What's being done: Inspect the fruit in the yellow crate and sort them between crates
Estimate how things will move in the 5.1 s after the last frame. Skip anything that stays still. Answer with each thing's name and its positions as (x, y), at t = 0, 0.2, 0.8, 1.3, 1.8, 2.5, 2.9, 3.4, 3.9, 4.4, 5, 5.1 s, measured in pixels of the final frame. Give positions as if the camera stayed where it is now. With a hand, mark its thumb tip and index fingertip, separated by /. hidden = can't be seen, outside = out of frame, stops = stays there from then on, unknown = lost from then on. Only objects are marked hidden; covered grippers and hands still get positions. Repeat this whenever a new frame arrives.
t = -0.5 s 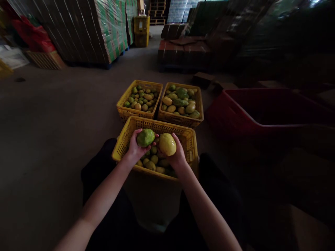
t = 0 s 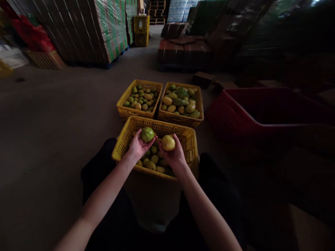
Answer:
green papaya: (148, 135) (148, 135) (146, 144) (146, 145) (142, 137) (145, 160) (129, 103) stops
smooth yellow papaya: (168, 143) (168, 143) (168, 148) (167, 149) (170, 143) (186, 141) (180, 142) (171, 156) (185, 110) (180, 108) (184, 104) (187, 101)
left hand: (142, 129)/(147, 129) (143, 130)/(147, 128) (145, 131)/(150, 135) (145, 133)/(150, 137) (138, 128)/(145, 124) (149, 151)/(153, 159) (133, 108)/(132, 112) (127, 137)/(122, 135) (127, 141)/(122, 136) stops
right hand: (172, 134)/(168, 136) (172, 134)/(169, 137) (175, 132)/(164, 138) (171, 136)/(163, 139) (178, 135)/(168, 130) (190, 132)/(184, 131) (182, 133)/(178, 133) (174, 146)/(171, 148) (181, 108)/(186, 105) (178, 111)/(177, 106) (182, 108)/(185, 102) (184, 105)/(188, 98)

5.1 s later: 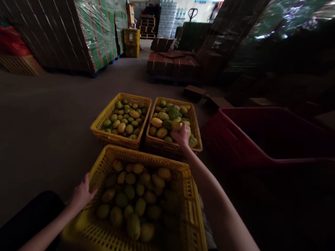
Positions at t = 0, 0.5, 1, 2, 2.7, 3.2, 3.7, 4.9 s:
smooth yellow papaya: (178, 125) (170, 116) stops
wrinkled yellow papaya: hidden hidden hidden hidden (194, 250) outside outside outside
ridged green papaya: hidden hidden hidden hidden hidden hidden (120, 194) outside
left hand: (94, 183)/(89, 174) (94, 184)/(88, 175) (95, 181)/(89, 173) (141, 216)/(138, 213) (128, 190)/(124, 194) unknown
right hand: (174, 129)/(179, 121) (176, 123)/(172, 113) (178, 177)/(171, 164) outside/(173, 239) (194, 244)/(184, 224) outside/(230, 218) outside/(196, 234) outside

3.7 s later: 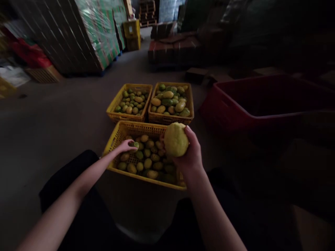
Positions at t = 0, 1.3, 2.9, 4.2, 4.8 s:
wrinkled yellow papaya: (176, 140) (143, 158) hidden (144, 142) (143, 141)
ridged green papaya: (133, 146) (124, 146) (122, 145) (126, 138) (123, 136)
left hand: (137, 148)/(134, 144) (124, 132)/(130, 140) (121, 130)/(127, 136) (121, 131)/(128, 131) (120, 131)/(125, 129)
right hand: (184, 125)/(165, 129) (145, 145)/(142, 147) unknown

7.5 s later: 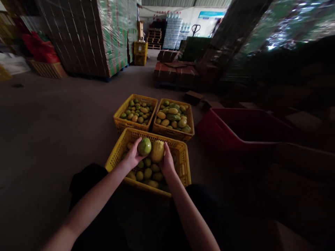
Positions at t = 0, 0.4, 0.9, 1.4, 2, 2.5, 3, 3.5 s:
left hand: (142, 139)/(145, 141) (140, 138)/(143, 141) (138, 135)/(146, 138) (135, 136)/(143, 137) (137, 140)/(145, 140) (137, 136)/(143, 139) (138, 139)/(144, 141) (139, 136)/(147, 141)

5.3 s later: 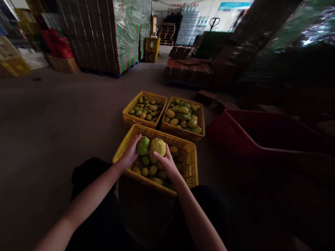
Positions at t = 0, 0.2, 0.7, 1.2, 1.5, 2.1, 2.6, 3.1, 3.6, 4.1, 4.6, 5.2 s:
wrinkled yellow papaya: (158, 150) (159, 149) (162, 146) (165, 154) (166, 159) (164, 157) (165, 152) (171, 146) (171, 147) (172, 149) (170, 153) (169, 144)
ridged green papaya: hidden (145, 147) (143, 142) (147, 148) (151, 155) (149, 153) (148, 148) (148, 139) (149, 136) (143, 143) (146, 150) (142, 139)

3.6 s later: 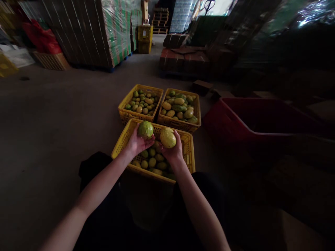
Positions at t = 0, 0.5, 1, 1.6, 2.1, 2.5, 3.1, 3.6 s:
ridged green papaya: (146, 130) (140, 136) (143, 143) (139, 133) (143, 127) (143, 128) (150, 131) (145, 137)
left hand: (138, 124)/(151, 130) (139, 126)/(143, 127) (146, 130)/(148, 135) (135, 129)/(141, 126) (135, 124)/(144, 122) (136, 122)/(149, 123) (154, 141)/(148, 125) (141, 127)/(151, 125)
right hand: (173, 130)/(167, 132) (177, 130)/(168, 132) (171, 135)/(165, 135) (171, 136)/(167, 130) (173, 133)/(169, 130) (172, 131)/(166, 130) (159, 141)/(171, 127) (175, 132)/(166, 129)

